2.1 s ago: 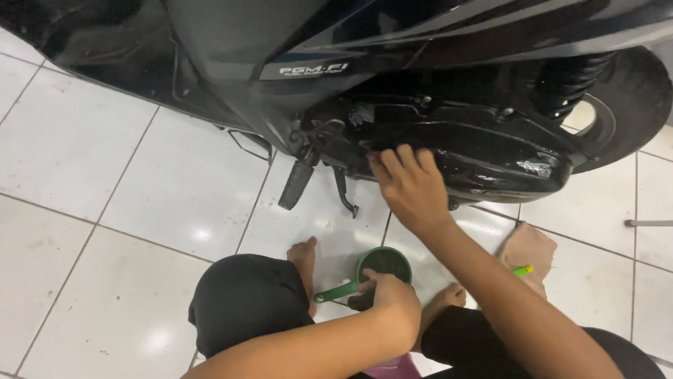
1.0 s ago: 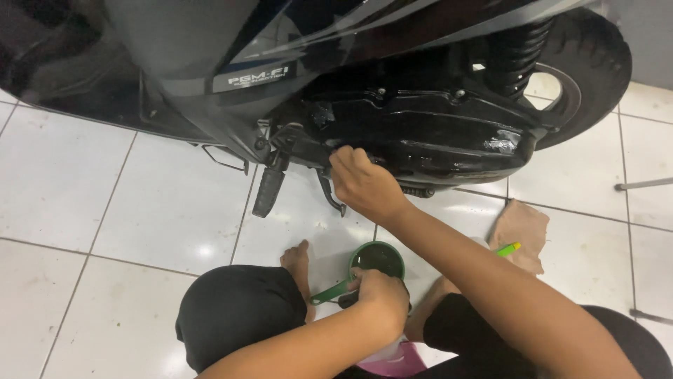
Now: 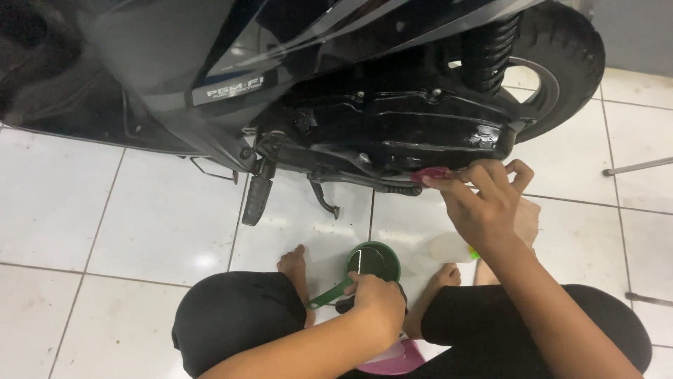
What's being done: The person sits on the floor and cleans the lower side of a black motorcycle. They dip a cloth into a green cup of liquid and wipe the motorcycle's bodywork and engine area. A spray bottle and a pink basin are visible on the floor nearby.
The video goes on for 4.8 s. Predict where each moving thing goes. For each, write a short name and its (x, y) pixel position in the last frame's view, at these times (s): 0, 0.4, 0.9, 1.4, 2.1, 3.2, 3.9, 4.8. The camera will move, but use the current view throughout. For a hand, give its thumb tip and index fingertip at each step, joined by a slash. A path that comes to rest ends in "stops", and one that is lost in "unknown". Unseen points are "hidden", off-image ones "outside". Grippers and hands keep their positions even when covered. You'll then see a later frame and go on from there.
small pink scrubbing cloth: (431, 175) (400, 152) (432, 154) (510, 152) (501, 158) (432, 187) (432, 188) hidden
dark grey cloth: (346, 304) (383, 294) (378, 295) (378, 295) (378, 296) (372, 290) (373, 292) (379, 291)
left hand: (381, 324)/(381, 304) (365, 314)/(366, 278) (365, 314)/(361, 277) (358, 310)/(356, 288) (360, 306)/(357, 291) (356, 302)/(353, 283) (356, 304)/(356, 283) (353, 311)/(358, 280)
right hand: (438, 163)/(430, 180) (407, 152)/(404, 155) (441, 150)/(437, 158) (510, 155)/(514, 154) (507, 152)/(503, 146) (441, 184)/(443, 187) (443, 184)/(447, 185) (428, 178)/(426, 183)

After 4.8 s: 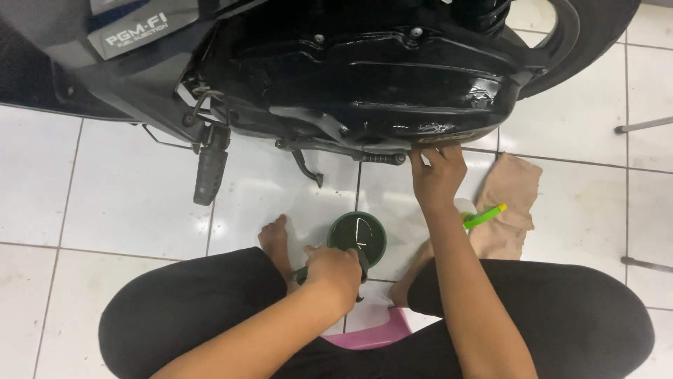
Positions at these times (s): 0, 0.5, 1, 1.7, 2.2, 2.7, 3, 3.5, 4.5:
small pink scrubbing cloth: hidden hidden (428, 158) (420, 155) (438, 154) (437, 153) (424, 158) (416, 159) (411, 162)
left hand: (331, 292)/(338, 257) (336, 293)/(339, 257) (339, 288)/(336, 268) (346, 293)/(337, 268) (342, 291)/(336, 267) (341, 293)/(333, 268) (343, 289)/(339, 259) (342, 287)/(351, 250) (345, 292)/(337, 270)
right hand: (418, 144)/(415, 150) (410, 154)/(403, 151) (433, 150)/(438, 152) (430, 146)/(430, 145) (454, 147)/(450, 148) (450, 144)/(444, 148) (436, 152)/(430, 154) (426, 155)/(418, 159) (420, 157)/(420, 157)

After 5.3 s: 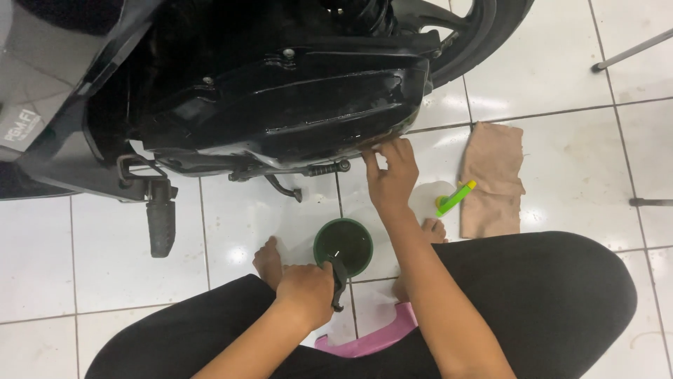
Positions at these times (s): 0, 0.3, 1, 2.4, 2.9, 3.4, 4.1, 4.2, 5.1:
small pink scrubbing cloth: hidden hidden hidden (386, 153) (389, 151) (382, 154) (372, 158) (356, 164) (377, 159)
left hand: (325, 306)/(319, 284) (326, 304)/(319, 283) (327, 305)/(319, 282) (325, 303)/(321, 274) (325, 303)/(320, 279) (324, 301)/(324, 266) (321, 304)/(320, 274) (320, 305)/(324, 265) (318, 308)/(316, 281)
right hand: (368, 147)/(374, 152) (358, 148)/(365, 157) (358, 148)/(364, 157) (397, 146)/(396, 143) (403, 141)/(403, 141) (394, 146)/(396, 146) (380, 156)/(382, 162) (365, 161)/(366, 165) (384, 151)/(376, 155)

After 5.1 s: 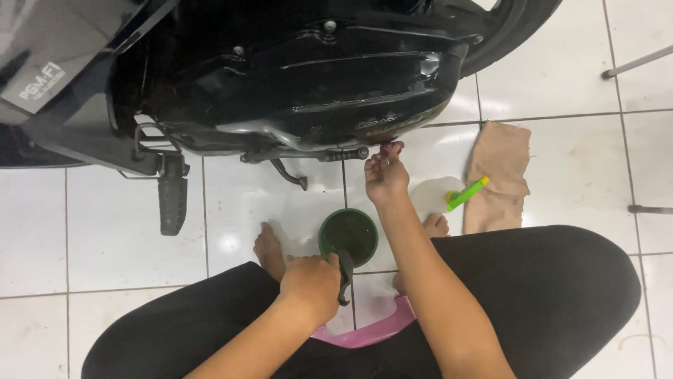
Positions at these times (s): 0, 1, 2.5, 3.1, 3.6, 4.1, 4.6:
small pink scrubbing cloth: (391, 149) (341, 162) (306, 159) (386, 145) hidden hidden hidden
dark grey cloth: (345, 275) (349, 274) (286, 324) (334, 297) (342, 293) (344, 291) (310, 250)
left hand: (327, 296)/(325, 269) (326, 303)/(337, 253) (302, 337)/(304, 320) (320, 327)/(320, 310) (322, 319)/(325, 301) (326, 320)/(328, 302) (276, 266)/(275, 253)
right hand: (399, 142)/(391, 146) (342, 164)/(342, 163) (308, 162)/(303, 161) (385, 143)/(386, 141) (377, 135)/(382, 133) (341, 141)/(358, 137) (341, 144)/(338, 150)

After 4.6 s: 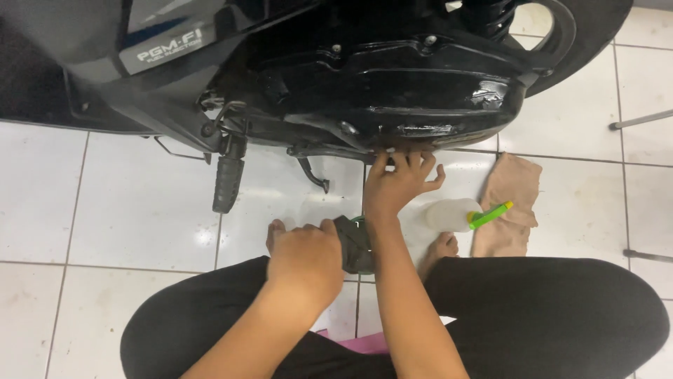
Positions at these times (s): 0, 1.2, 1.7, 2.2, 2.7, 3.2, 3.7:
small pink scrubbing cloth: hidden (284, 128) (305, 135) (288, 133) (318, 142) (321, 139) (322, 149)
dark grey cloth: (354, 245) (355, 265) (361, 266) (357, 266) (359, 267) stops
left hand: (321, 256)/(319, 244) (334, 290)/(313, 256) (330, 288)/(322, 258) (335, 291)/(318, 262) (339, 292)/(319, 252) (339, 290)/(325, 257) (339, 288)/(327, 256)
right hand: (388, 151)/(386, 156) (298, 135)/(292, 130) (313, 139)/(314, 132) (309, 142)/(296, 132) (323, 141)/(324, 134) (336, 150)/(329, 135) (354, 168)/(320, 146)

